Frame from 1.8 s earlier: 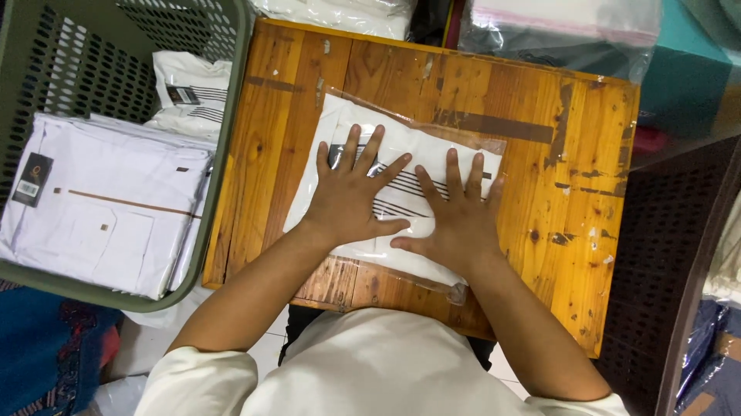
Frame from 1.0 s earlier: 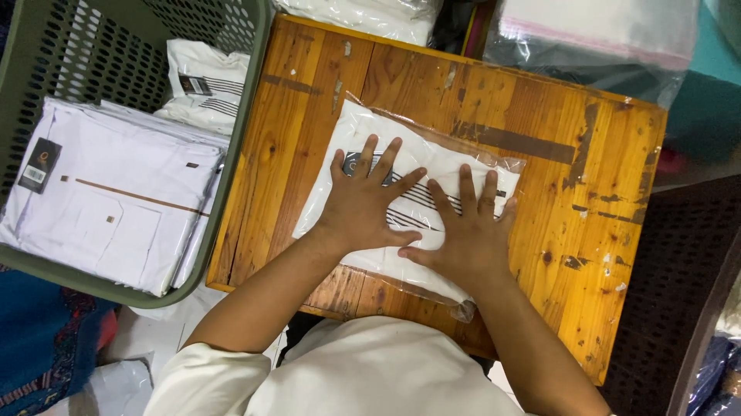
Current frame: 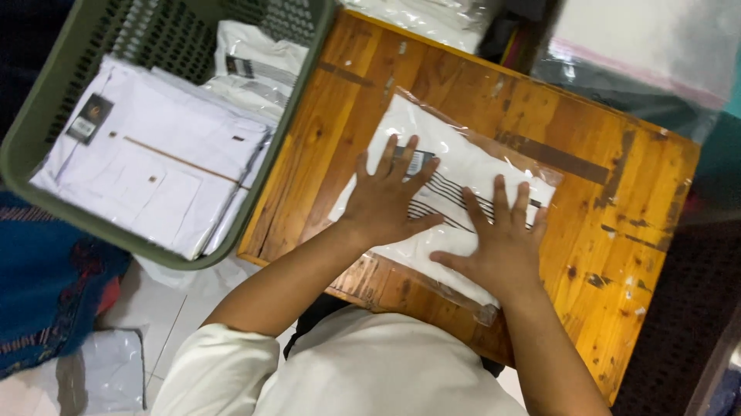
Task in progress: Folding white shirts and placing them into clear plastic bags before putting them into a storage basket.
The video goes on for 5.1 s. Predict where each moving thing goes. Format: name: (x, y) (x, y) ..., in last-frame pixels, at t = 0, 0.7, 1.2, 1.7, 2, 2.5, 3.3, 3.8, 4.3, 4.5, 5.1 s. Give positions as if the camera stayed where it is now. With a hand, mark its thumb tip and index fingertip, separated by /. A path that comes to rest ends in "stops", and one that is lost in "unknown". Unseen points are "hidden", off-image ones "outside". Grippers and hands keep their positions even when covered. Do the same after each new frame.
bagged white shirt with dark stripes: (442, 203) (445, 200) (260, 39) (262, 59) (254, 60) (263, 73) (253, 59) stops
bagged white striped shirt with folded cuff: hidden hidden hidden hidden hidden hidden outside outside outside (702, 261) (516, 147)
left hand: (446, 220)/(435, 164) (335, 166)/(341, 158) (113, 2)/outside (153, 22)/(182, 9) (146, 35)/(178, 11) (226, 69)/(218, 64) (525, 208)/(553, 186) (643, 301)/(659, 277) (667, 183)/(678, 243) (595, 153)/(621, 181) (407, 103)/(407, 72)
right hand: (429, 260)/(466, 192) (507, 220)/(519, 210) (292, 49)/(315, 5) (314, 56)/(311, 50) (281, 70)/(300, 58) (269, 40)/(268, 28) outside outside (689, 321)/outside (538, 318)/(556, 285) (521, 267)/(524, 248)

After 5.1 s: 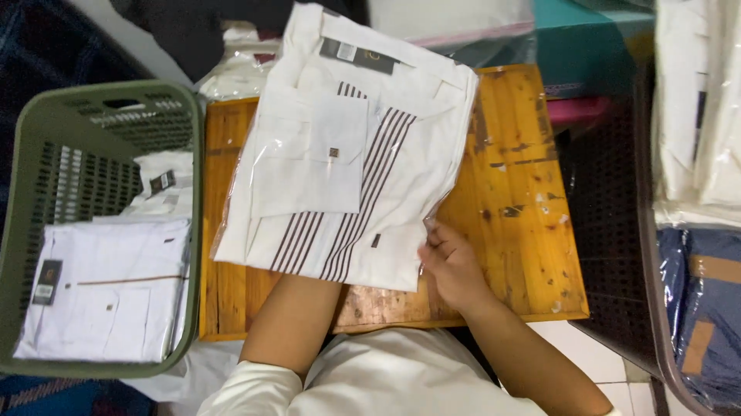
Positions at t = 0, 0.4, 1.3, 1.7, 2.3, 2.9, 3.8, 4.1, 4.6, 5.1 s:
bagged white striped shirt with folded cuff: (347, 156) (340, 195) (359, 192) (359, 187) (376, 194) (189, 192) (131, 178) (127, 179) (162, 174) (162, 180)
left hand: (267, 161)/(263, 138) (199, 172)/(254, 143) (375, 203)/(368, 158) (377, 199)/(368, 158) (299, 178)/(303, 172) (129, 185)/(134, 175) (102, 206)/(102, 194) (117, 198)/(93, 182) (172, 213)/(154, 201) unknown
right hand: (420, 247)/(417, 229) (434, 212)/(438, 199) (351, 255)/(377, 194) (354, 251)/(379, 193) (447, 228)/(499, 206) (293, 195)/(295, 176) (191, 202)/(219, 178) (174, 181)/(183, 174) (232, 166)/(231, 154) (541, 131)/(573, 106)

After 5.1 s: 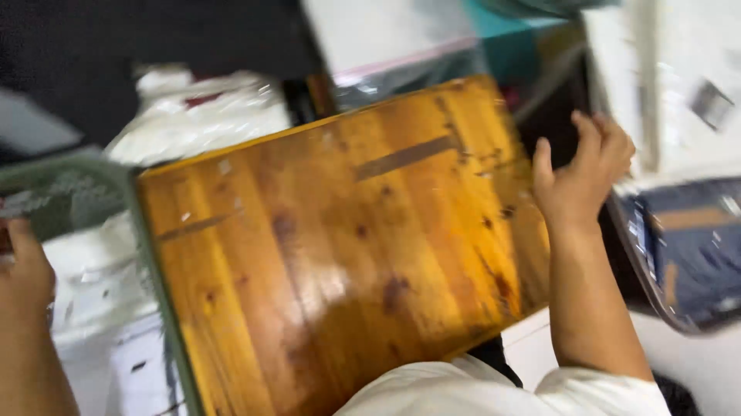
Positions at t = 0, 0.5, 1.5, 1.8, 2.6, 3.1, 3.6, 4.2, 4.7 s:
white shirt with U-shaped stripes: (700, 81) outside (433, 242) (400, 264) (400, 255) (406, 257) (405, 259) (404, 261) (398, 258)
wrinkled clear plastic bag: (700, 81) outside (448, 246) (410, 269) (412, 265) (420, 268) (424, 269) (428, 273) (425, 267)
right hand: (543, 141)/(574, 116) (656, 122)/(695, 97) (501, 224)/(522, 194) (482, 232)/(487, 211) (486, 213)/(487, 207) (489, 211)/(486, 204) (494, 200)/(483, 210) (490, 202)/(483, 217) (488, 200)/(476, 201)

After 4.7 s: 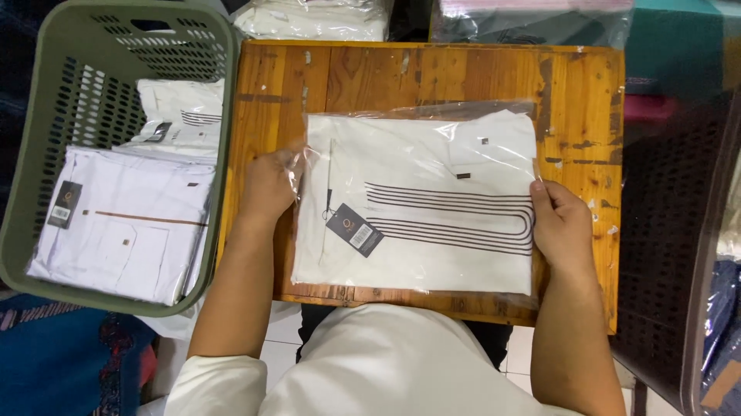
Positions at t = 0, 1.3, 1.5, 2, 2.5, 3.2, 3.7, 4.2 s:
white shirt with U-shaped stripes: (417, 205) (392, 188) (384, 188) (384, 188) (384, 188) (384, 188) (384, 188) (390, 191)
wrinkled clear plastic bag: (417, 202) (648, 205) (523, 233) (221, 318) (136, 341) hidden hidden hidden
left hand: (312, 155)/(314, 157) (322, 195)/(296, 156) (376, 315)/(374, 174) (218, 306)/(213, 301) (172, 367)/(129, 379) (221, 269)/(215, 268) (240, 250)/(237, 238) (294, 242)/(300, 210)
right hand: (535, 186)/(524, 185) (680, 206)/(708, 157) (560, 207)/(582, 126) (189, 372)/(166, 298) (169, 339)/(145, 336) (212, 358)/(204, 340) (243, 324)/(230, 306) (479, 144)/(484, 118)

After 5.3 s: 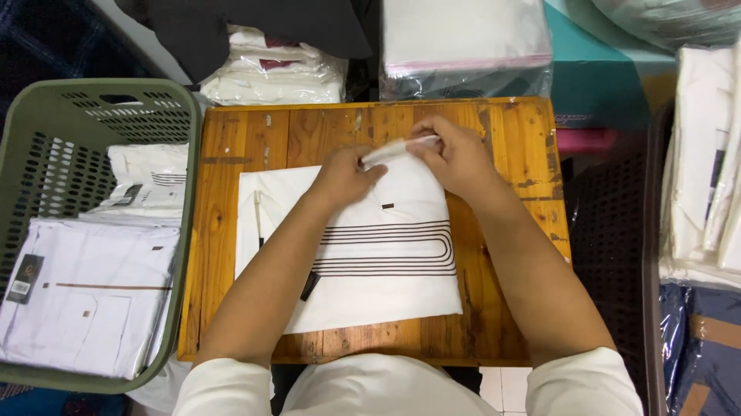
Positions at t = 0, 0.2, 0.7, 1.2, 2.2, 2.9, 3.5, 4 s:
left hand: (381, 174)/(380, 160) (375, 172)/(387, 153) (386, 176)/(378, 163) (380, 166)/(383, 150) (363, 184)/(379, 156) (357, 166)/(367, 156) (403, 222)/(397, 182) (401, 225)/(393, 180)
right hand: (412, 149)/(414, 128) (416, 184)/(416, 122) (423, 155)/(421, 153) (427, 156)/(421, 150) (414, 169)/(410, 155) (413, 222)/(410, 203) (409, 203)/(392, 177) (410, 176)/(412, 138)

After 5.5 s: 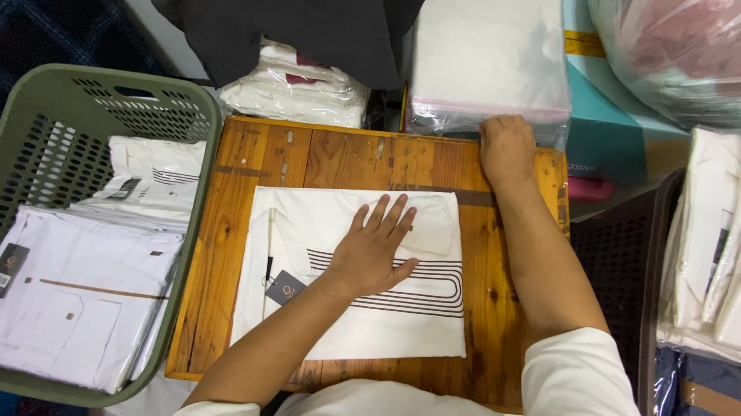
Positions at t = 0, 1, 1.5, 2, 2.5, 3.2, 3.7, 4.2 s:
smooth clear plastic bag: (489, 64) (490, 140) (348, 241) (351, 197) (349, 250) (290, 220) (235, 199) (308, 222)
left hand: (417, 260)/(412, 213) (400, 245)/(375, 182) (319, 272)/(281, 220) (297, 326)/(288, 304) (297, 268)/(268, 236) (193, 212)/(153, 182) (51, 313)/outside (263, 298)/(207, 259)
right hand: (489, 129)/(488, 131) (442, 212)/(443, 213) (354, 292)/(357, 289) (372, 262)/(362, 255) (314, 356)/(303, 351) (380, 316)/(371, 314) (373, 244)/(372, 252) (366, 246)/(373, 243)

